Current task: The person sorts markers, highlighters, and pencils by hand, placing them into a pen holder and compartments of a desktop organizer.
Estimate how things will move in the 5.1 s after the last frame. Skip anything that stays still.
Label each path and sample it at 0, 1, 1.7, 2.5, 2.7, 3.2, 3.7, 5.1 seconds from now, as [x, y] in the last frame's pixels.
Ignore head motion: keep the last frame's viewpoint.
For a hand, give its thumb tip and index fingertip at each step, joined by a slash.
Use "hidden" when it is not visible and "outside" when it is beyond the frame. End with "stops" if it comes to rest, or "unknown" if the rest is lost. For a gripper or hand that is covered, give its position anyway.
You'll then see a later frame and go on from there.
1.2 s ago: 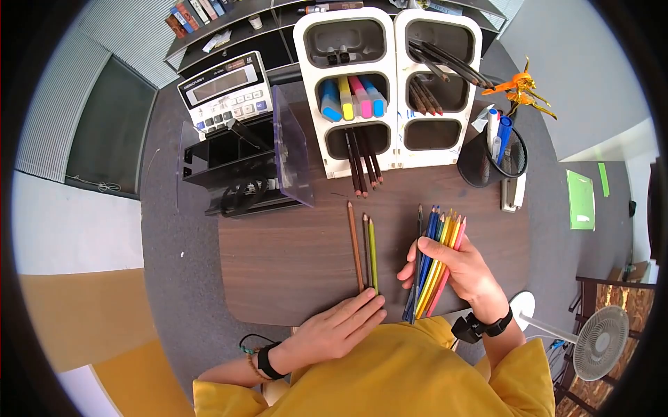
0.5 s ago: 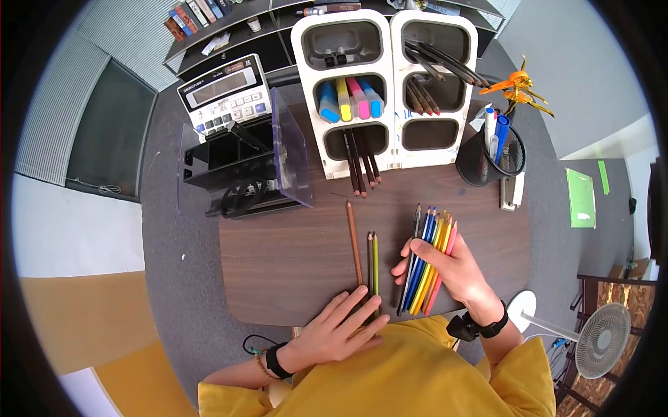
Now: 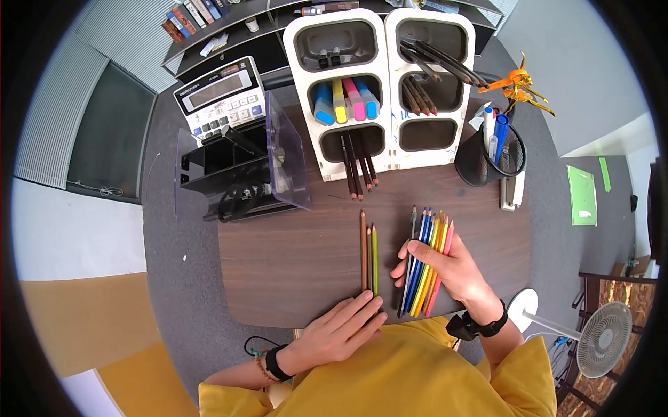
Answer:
bunch of colored pencils: [425, 262] [421, 278] [411, 277] [424, 258] [418, 266] [466, 247] [511, 199] [434, 259]
brown pencil: [364, 256] [363, 265] [363, 265] [373, 270] [374, 273] hidden hidden hidden
lime green pencil: [375, 264] [383, 269] [391, 259] [414, 237] [409, 247] hidden hidden hidden
dark olive pencil: [369, 264] [378, 270] [386, 261] [410, 237] [402, 245] hidden hidden hidden
left hand: [374, 331]/[382, 315] [380, 336]/[396, 326] [386, 333]/[405, 319] [355, 342]/[372, 328] [362, 346]/[377, 335] [412, 339]/[429, 323] [421, 238]/[431, 239] [403, 227]/[411, 250]
right hand: [412, 241]/[404, 254] [404, 257]/[397, 265] [390, 265]/[385, 262] [410, 243]/[402, 245] [396, 262]/[402, 260] [452, 230]/[462, 263] [455, 176]/[467, 204] [415, 287]/[418, 262]

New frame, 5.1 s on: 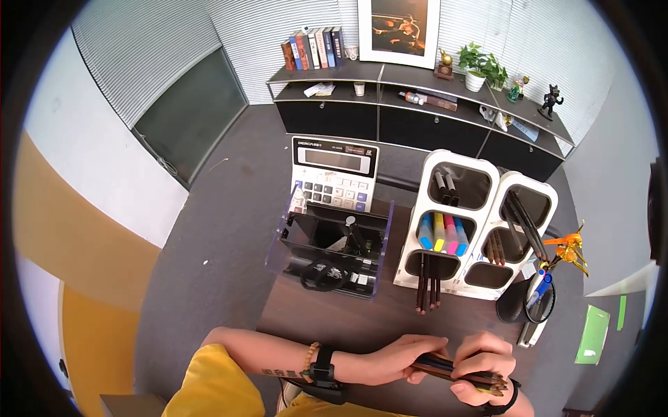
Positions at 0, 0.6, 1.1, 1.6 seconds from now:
bunch of colored pencils: [459, 373] [457, 373] [457, 369] [488, 356]
left hand: [442, 342]/[441, 360] [447, 340]/[445, 361] [442, 340]/[440, 360] [431, 325]/[442, 356]
right hand: [443, 390]/[451, 373] [446, 377]/[450, 370] [450, 372]/[451, 364] [480, 372]/[485, 365]

